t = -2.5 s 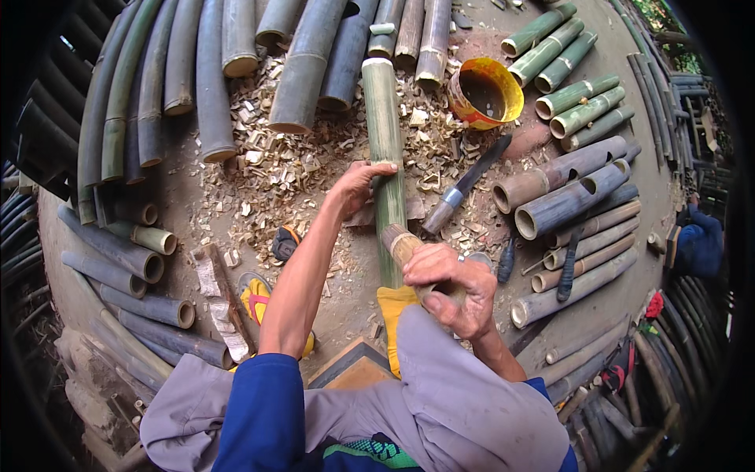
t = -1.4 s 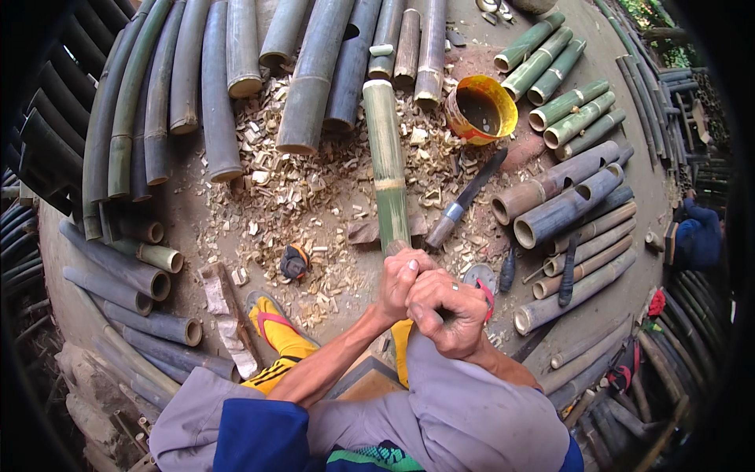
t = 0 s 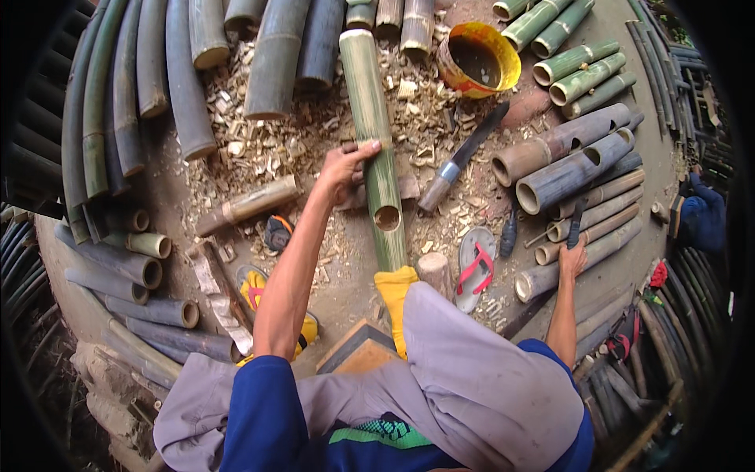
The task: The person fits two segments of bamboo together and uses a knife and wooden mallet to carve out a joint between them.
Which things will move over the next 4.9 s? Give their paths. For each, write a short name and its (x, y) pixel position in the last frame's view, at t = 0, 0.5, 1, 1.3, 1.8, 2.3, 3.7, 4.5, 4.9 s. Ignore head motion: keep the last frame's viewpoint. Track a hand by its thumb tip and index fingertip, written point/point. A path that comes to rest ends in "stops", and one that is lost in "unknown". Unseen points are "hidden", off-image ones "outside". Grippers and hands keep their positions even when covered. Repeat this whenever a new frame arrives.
short brown bamboo tube: (250, 204) (250, 204) (250, 204) (250, 204) (250, 204) (250, 204) (254, 197) (408, 226) (386, 192)
small carving knife with black handle: (576, 227) (534, 79) (436, 247) (421, 240) (400, 265) (406, 219) (564, 237) (581, 272) (581, 272)
left hand: (380, 144)/(377, 148) (363, 162)/(348, 152) (432, 249)/(447, 241) (424, 233)/(439, 231) (402, 247)/(408, 261) (417, 213)/(431, 215) (249, 211)/(242, 178) (385, 234)/(414, 179) (399, 233)/(392, 192)
right hand: (566, 246)/(583, 239) (542, 106)/(546, 84) (469, 270)/(448, 231) (468, 252)/(434, 227) (405, 294)/(405, 254) (451, 234)/(429, 206) (538, 238)/(548, 230) (418, 289)/(417, 240) (385, 228)/(393, 200)

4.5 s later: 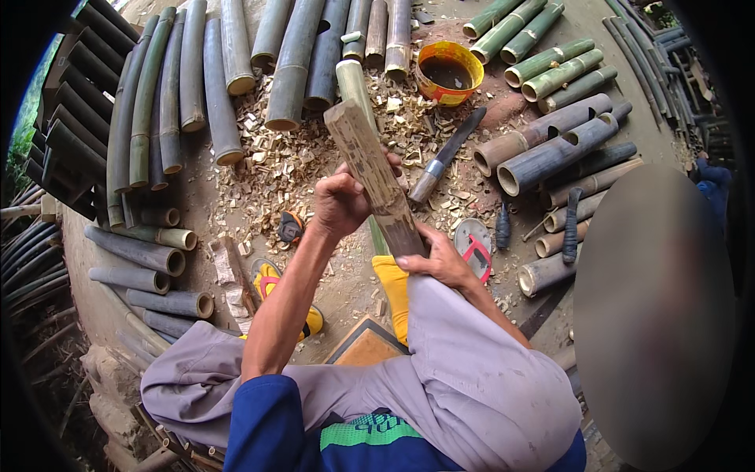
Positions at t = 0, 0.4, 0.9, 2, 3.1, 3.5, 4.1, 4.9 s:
short brown bamboo tube: (375, 179) (366, 169) (372, 190) (409, 190) (342, 202) (377, 194) (387, 221) (277, 169)
round wooden mallet: (428, 258) (428, 258) (428, 258) (582, 225) (468, 250) hidden hidden (436, 279)
left hand: (356, 184)/(382, 150) (379, 203)/(372, 172) (381, 215)/(375, 181) (450, 188)/(439, 160) (381, 209)/(368, 182) (397, 210)/(395, 171) (393, 209)/(400, 211) (268, 156)/(258, 154)
right hand: (402, 258)/(402, 220) (377, 217)/(382, 191) (361, 136)/(352, 119) (524, 297)/(594, 254) (457, 285)/(488, 252) (447, 259)/(457, 236) (364, 223)/(376, 230) (419, 146)/(420, 134)

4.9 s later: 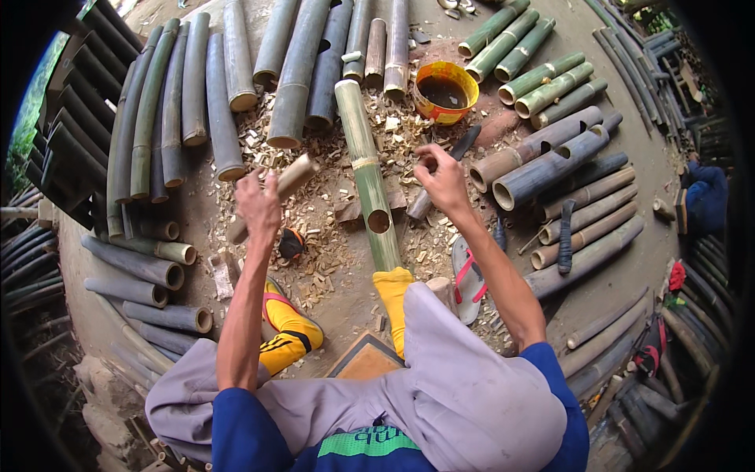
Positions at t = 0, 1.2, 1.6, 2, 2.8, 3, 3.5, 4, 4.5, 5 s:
green bamboo pole with round hole: (370, 191) (370, 191) (370, 191) (370, 191) (375, 208) (376, 193) (447, 176) (406, 250) (353, 238) (366, 243)
short brown bamboo tube: (281, 189) (254, 189) stops
long dark purple-brown bamboo pole: (398, 47) (406, 110) (247, 142) (203, 192) (303, 228) (303, 228) (249, 220) (273, 215) (320, 221) (330, 220)
left hand: (272, 175)/(261, 174) (364, 146)/(361, 138) (182, 59)/(221, 35) (231, 218)/(224, 188) (309, 263)/(306, 257) (307, 262)/(289, 249) (261, 247)/(250, 229) (283, 240)/(273, 219) (318, 245)/(308, 227) (324, 246)/(313, 226)
right hand: (419, 166)/(420, 154) (400, 170)/(403, 153) (423, 243)/(443, 185) (515, 221)/(516, 176) (373, 240)/(397, 204) (371, 220)/(394, 186) (510, 207)/(488, 157) (434, 262)/(397, 231) (355, 251)/(350, 243) (371, 241)/(385, 237)

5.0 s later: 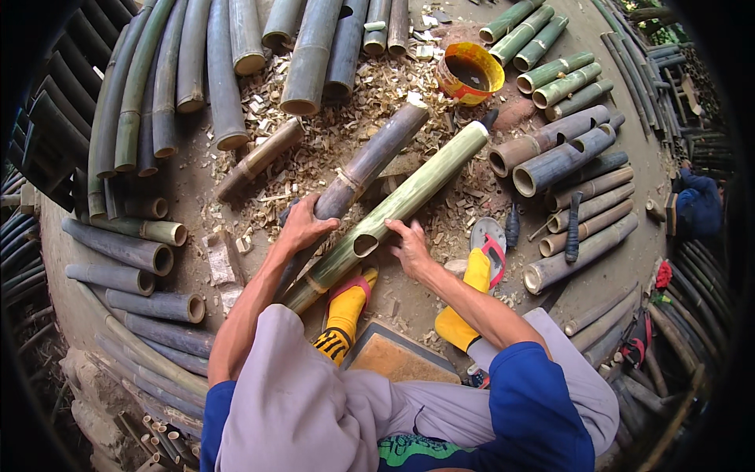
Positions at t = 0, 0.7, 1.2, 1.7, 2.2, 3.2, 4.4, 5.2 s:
green bamboo pole with round hole: (383, 221) (376, 213) (373, 214) (368, 206) (375, 213) (357, 235) (376, 208) (371, 210)
long dark purple-brown bamboo pole: (342, 195) (349, 200) (349, 200) (340, 190) (353, 194) (324, 213) (338, 205) (337, 206)
long pale notched wooden block: (224, 267) (224, 267) (215, 243) (225, 232) stops
small brown wooden support block: (387, 185) hidden hidden hidden hidden (380, 175) (433, 252) (426, 213)
left hand: (337, 222)/(323, 201) (260, 235)/(230, 217) (235, 252)/(202, 225) (314, 259)/(300, 227) (317, 257)/(303, 228) (333, 248)/(314, 212) (357, 252)/(340, 194) (351, 255)/(341, 193)
right hand: (386, 219)/(398, 216) (381, 207)/(381, 205) (382, 208)/(381, 205) (364, 220)/(368, 213) (367, 222)/(371, 218) (400, 156)/(404, 127) (452, 251)/(454, 227) (436, 239)/(452, 224)

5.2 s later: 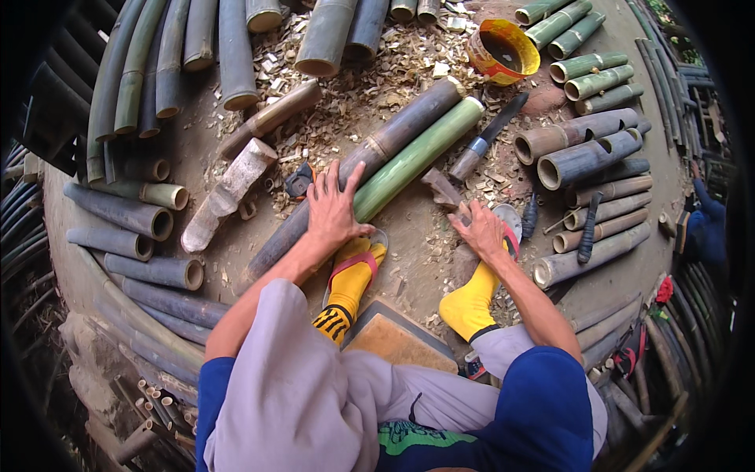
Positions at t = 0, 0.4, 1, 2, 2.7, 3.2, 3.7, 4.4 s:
green bamboo pole with round hole: (389, 183) (396, 179) (378, 196) (355, 220) (353, 218) (355, 213) (362, 210) (347, 221)
long dark purple-brown bamboo pole: (352, 173) (351, 174) (349, 180) (343, 193) (343, 193) (344, 187) (350, 183) (345, 187)
small brown wooden support block: (446, 191) (434, 201) (441, 205) stops
left hand: (362, 227)/(357, 161) (367, 226)/(371, 163) (314, 232)/(302, 200) (287, 294)/(264, 290) (283, 297)/(261, 285) (291, 253)/(276, 224) (294, 252)/(289, 216) unknown
right hand: (452, 220)/(470, 206) (443, 227)/(455, 203) (367, 236)/(391, 220) (393, 187)/(400, 181) (382, 196)/(392, 183) (375, 196)/(390, 189) (373, 198)/(384, 194) (363, 215)/(333, 181)

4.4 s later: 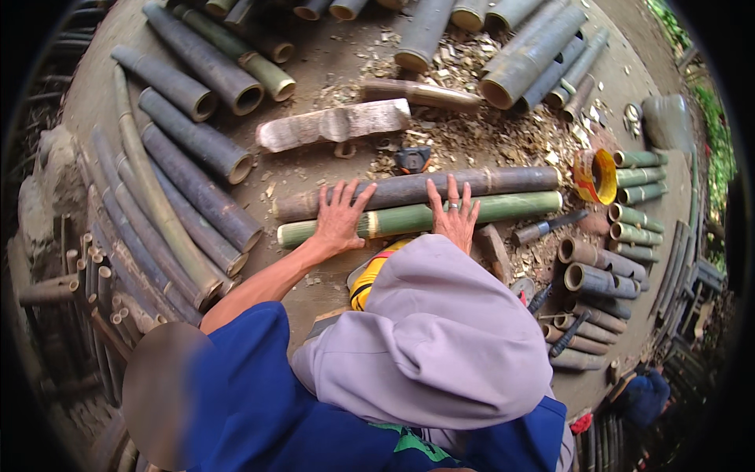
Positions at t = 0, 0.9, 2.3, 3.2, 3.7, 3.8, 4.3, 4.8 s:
green bamboo pole with round hole: (419, 218) (410, 219) (472, 206) (461, 200) (452, 200) (459, 202) (427, 212) (419, 219)
small carving knife with black handle: (567, 335) (567, 335) (567, 335) (567, 335) (567, 335) (567, 335) (573, 321) (571, 260)
long dark purple-brown bamboo pole: (415, 189) (414, 190) (437, 175) (439, 166) (437, 170) (442, 171) (417, 183) (415, 187)
right hand: (430, 221)/(434, 181) (429, 233)/(416, 180) (533, 194)/(553, 179) (532, 186)/(544, 176) (572, 235)/(585, 227) (583, 277)/(594, 273) (566, 329)/(580, 329) (572, 252)/(581, 243)

